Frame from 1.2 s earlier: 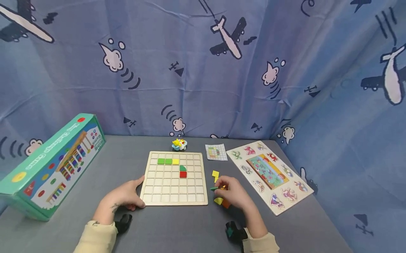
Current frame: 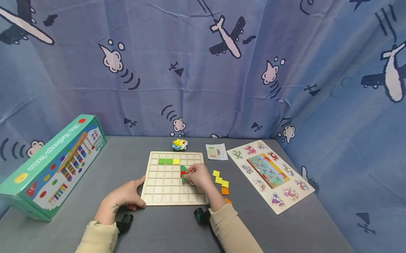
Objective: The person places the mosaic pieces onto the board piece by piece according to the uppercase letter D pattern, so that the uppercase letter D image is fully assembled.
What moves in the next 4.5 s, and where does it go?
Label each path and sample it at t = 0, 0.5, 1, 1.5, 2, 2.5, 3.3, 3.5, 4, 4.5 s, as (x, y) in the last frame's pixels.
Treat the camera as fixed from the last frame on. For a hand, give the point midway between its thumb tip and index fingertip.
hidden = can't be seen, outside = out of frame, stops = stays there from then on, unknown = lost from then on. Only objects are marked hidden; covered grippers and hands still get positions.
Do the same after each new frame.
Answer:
right hand: (192, 175) (191, 178) (191, 179) (191, 179) (194, 186) (200, 170) (229, 173) (228, 180) (226, 198) (227, 202)

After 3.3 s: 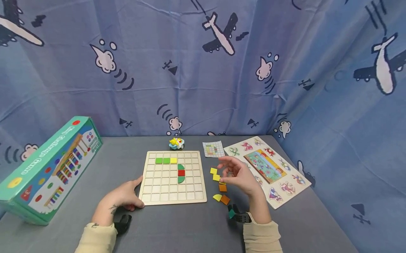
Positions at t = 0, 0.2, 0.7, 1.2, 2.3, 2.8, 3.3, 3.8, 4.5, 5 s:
yellow quarter-circle tile: (217, 197) (217, 197) (216, 198) (216, 197) (188, 173) (174, 186) stops
right hand: (225, 170) (225, 177) (224, 195) (224, 199) (193, 172) (184, 185) (182, 186) (182, 184) (183, 193) (189, 182)

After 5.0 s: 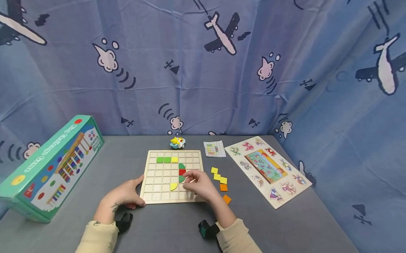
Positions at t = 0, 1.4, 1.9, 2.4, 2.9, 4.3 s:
orange square tile: (226, 200) (226, 199) (226, 198) (206, 181) (181, 176) (165, 187)
right hand: (190, 181) (233, 196) (232, 196) (213, 180) (189, 174) (173, 184)

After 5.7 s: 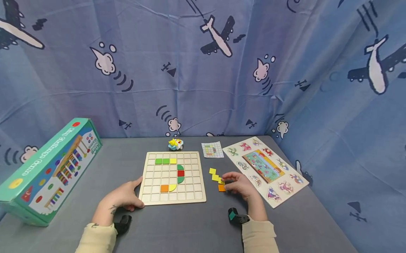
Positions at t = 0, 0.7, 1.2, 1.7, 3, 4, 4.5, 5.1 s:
orange square tile: (221, 188) (221, 188) (219, 185) (198, 180) (156, 188) stops
right hand: (229, 182) (229, 187) (226, 185) (205, 179) (164, 188) (176, 170) (204, 162) (226, 166)

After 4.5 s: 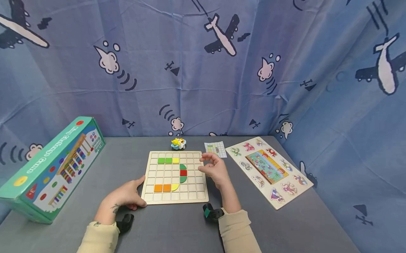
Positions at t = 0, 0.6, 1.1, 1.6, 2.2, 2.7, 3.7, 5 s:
yellow square tile: (224, 178) (224, 178) (224, 177) (225, 177) (198, 166) (169, 168) (158, 180) (159, 180)
right hand: (207, 162) (229, 167) (231, 175) (230, 176) (205, 166) (175, 169) (164, 179) (224, 165)

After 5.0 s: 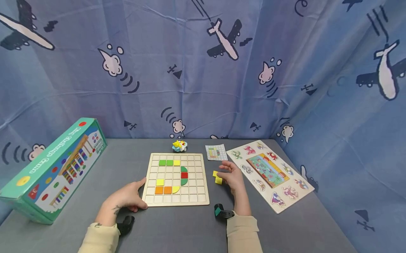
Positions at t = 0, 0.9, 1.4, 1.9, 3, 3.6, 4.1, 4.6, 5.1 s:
yellow square tile: (218, 181) (218, 180) (206, 171) (179, 167) (161, 174) stops
right hand: (225, 168) (225, 178) (213, 170) (186, 165) (168, 173) (179, 162) (214, 159) (224, 169) (223, 173)

